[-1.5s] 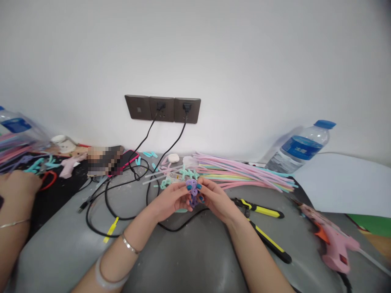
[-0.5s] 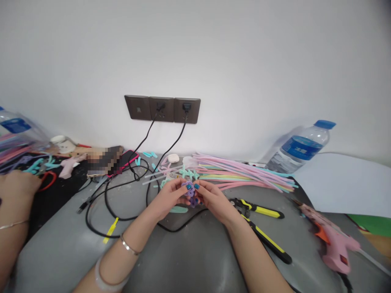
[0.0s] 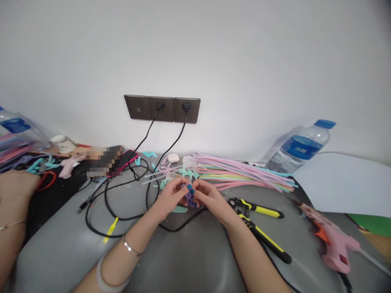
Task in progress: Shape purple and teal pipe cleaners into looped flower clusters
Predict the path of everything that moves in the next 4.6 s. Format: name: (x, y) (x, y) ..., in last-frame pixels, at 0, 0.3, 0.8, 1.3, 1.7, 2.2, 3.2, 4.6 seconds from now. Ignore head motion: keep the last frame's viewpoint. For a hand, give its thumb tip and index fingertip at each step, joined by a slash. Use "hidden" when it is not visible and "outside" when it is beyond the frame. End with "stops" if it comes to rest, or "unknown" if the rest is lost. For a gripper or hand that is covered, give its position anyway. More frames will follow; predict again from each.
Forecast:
left hand: (195, 186)/(192, 188) (192, 181)/(190, 186) (191, 181)/(189, 185) (192, 183)/(190, 186) (191, 181)/(189, 183) (189, 180)/(187, 181) (192, 184)/(190, 185) (192, 185)/(190, 187)
right hand: (190, 189)/(193, 192) (191, 184)/(194, 188) (191, 183)/(192, 189) stops

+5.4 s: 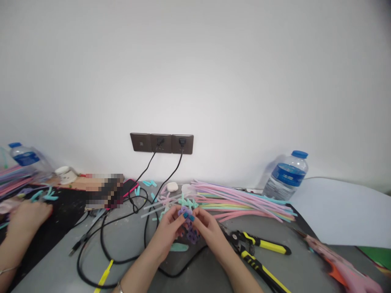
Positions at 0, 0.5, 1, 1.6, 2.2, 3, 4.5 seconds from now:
left hand: (189, 213)/(188, 214) (192, 214)/(189, 217) (192, 216)/(190, 221) (191, 216)/(189, 217) (191, 217)/(189, 219) (191, 221)/(189, 224) (188, 222)/(187, 224)

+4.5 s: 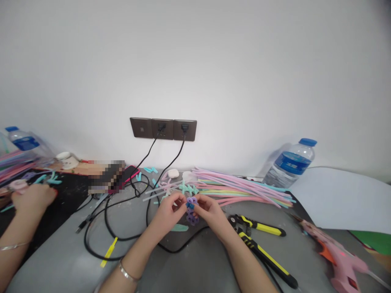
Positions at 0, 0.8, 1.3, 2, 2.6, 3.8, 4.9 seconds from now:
left hand: (188, 206)/(187, 207) (194, 202)/(191, 204) (195, 210)/(193, 213) (189, 203)/(186, 203) (187, 206)/(192, 200) (189, 202)/(191, 195) (185, 197)/(182, 192)
right hand: (189, 204)/(190, 205) (194, 201)/(195, 203) (192, 209)/(191, 211) (189, 207)/(193, 205) (196, 198)/(194, 201) (196, 197)/(197, 199) unknown

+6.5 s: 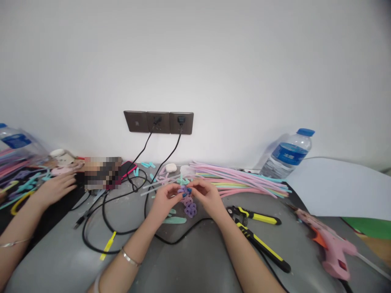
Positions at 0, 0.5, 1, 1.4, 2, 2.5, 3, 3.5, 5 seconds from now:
left hand: (186, 195)/(185, 190) (186, 195)/(183, 190) (182, 192)/(181, 187) (178, 193)/(185, 192) (185, 191)/(185, 190) (183, 192)/(185, 192) (178, 184)/(181, 183) (182, 189)/(182, 186) (184, 195)/(184, 194)
right hand: (188, 188)/(187, 188) (187, 188)/(187, 188) (186, 189)/(187, 186) (190, 187)/(186, 184) (188, 189)/(188, 187) (186, 191)/(187, 190) (189, 187)/(191, 185) (185, 190)/(186, 189) (188, 195)/(188, 197)

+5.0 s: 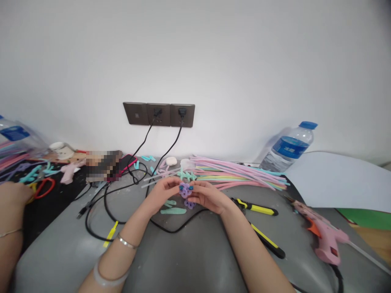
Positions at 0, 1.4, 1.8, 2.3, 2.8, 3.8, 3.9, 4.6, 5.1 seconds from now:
left hand: (184, 187)/(185, 186) (181, 179)/(178, 180) (183, 181)/(180, 180) (182, 182)/(178, 179) (185, 185)/(183, 181) (181, 182)/(180, 179) (180, 181)/(180, 179) (184, 184)/(185, 178) (186, 185)/(184, 183)
right hand: (188, 187)/(188, 188) (187, 185)/(183, 188) (187, 180)/(187, 178) (186, 182)/(187, 182) (189, 180)/(190, 181) (189, 179)/(188, 181) (188, 180)/(188, 183) stops

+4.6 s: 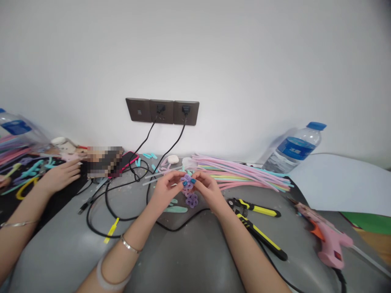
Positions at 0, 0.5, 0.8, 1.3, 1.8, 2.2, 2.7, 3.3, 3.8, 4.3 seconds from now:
left hand: (186, 182)/(187, 176) (188, 184)/(186, 181) (189, 185)/(184, 184) (188, 182)/(183, 181) (186, 179)/(183, 179) (184, 178)/(180, 177) (187, 183)/(182, 181) (183, 186)/(186, 190) (180, 175)/(182, 181) (184, 179)/(184, 179)

